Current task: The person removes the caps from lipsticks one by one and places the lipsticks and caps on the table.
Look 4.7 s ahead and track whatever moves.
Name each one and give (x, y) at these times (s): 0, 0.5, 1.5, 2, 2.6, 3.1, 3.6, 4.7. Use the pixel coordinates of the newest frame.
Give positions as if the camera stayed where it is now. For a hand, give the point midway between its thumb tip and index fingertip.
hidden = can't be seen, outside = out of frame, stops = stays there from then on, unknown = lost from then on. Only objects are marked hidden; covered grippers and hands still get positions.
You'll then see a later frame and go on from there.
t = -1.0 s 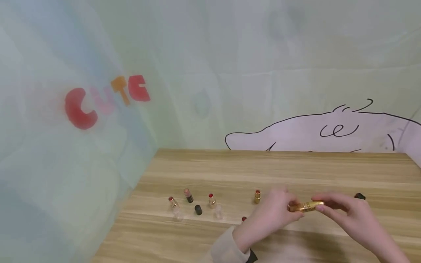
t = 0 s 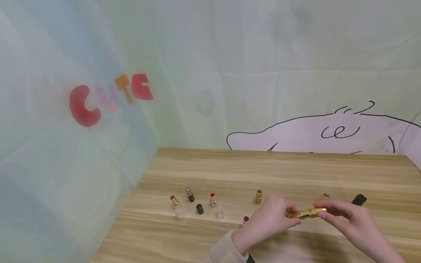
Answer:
gold lipstick cap: (317, 212) (330, 209) (317, 214) (313, 218) (311, 220) stops
left hand: (290, 219) (287, 216) (292, 211) (289, 216) (286, 218) (286, 218) (285, 219) (302, 207)
right hand: (307, 207) (320, 203) (304, 211) (300, 216) (296, 220) (296, 220) (296, 221) (311, 206)

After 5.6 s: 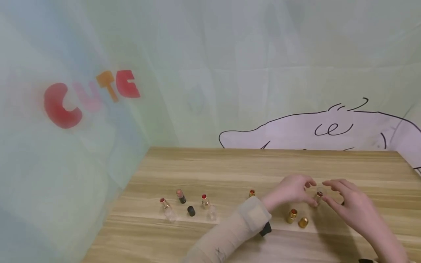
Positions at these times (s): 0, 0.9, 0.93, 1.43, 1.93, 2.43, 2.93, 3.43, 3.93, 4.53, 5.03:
rose-gold and silver lipstick tube: (317, 198) (315, 193) (315, 193) (316, 193) (316, 193) (325, 193) (330, 199) (325, 197) (324, 198) (320, 199) (315, 199)
clear lipstick cap: (320, 194) (320, 191) (320, 191) (320, 192) (321, 191) (336, 189) (342, 195) (336, 194) (336, 195) (330, 197) (338, 193)
left hand: (307, 193) (306, 199) (306, 199) (305, 202) unknown
right hand: (312, 188) (303, 189) (303, 189) (303, 190) (306, 190) (321, 185) (332, 189) (329, 188) (329, 188) (325, 189) (336, 184)

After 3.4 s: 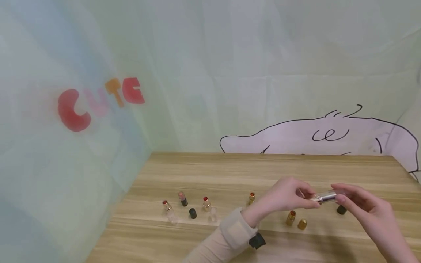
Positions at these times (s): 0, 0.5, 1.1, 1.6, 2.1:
rose-gold and silver lipstick tube: (322, 198) (321, 199) (317, 200) (312, 199) (300, 187)
clear lipstick cap: (333, 195) (332, 196) (327, 198) (334, 195) (333, 184)
left hand: (308, 202) (307, 203) (303, 207) (295, 205) (289, 194)
right hand: (326, 189) (326, 189) (322, 191) (332, 186) (330, 178)

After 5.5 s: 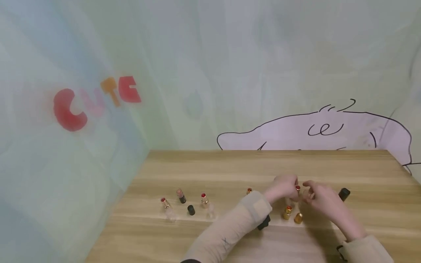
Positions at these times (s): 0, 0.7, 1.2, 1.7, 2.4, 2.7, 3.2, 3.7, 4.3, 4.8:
left hand: (287, 193) (273, 170) (248, 184) (236, 204) (235, 207) (234, 207) (234, 208) (236, 206) (254, 197) (278, 185)
right hand: (294, 190) (287, 181) (245, 209) (240, 215) (240, 208) (243, 210) (244, 213) (245, 212) (250, 206) (279, 190)

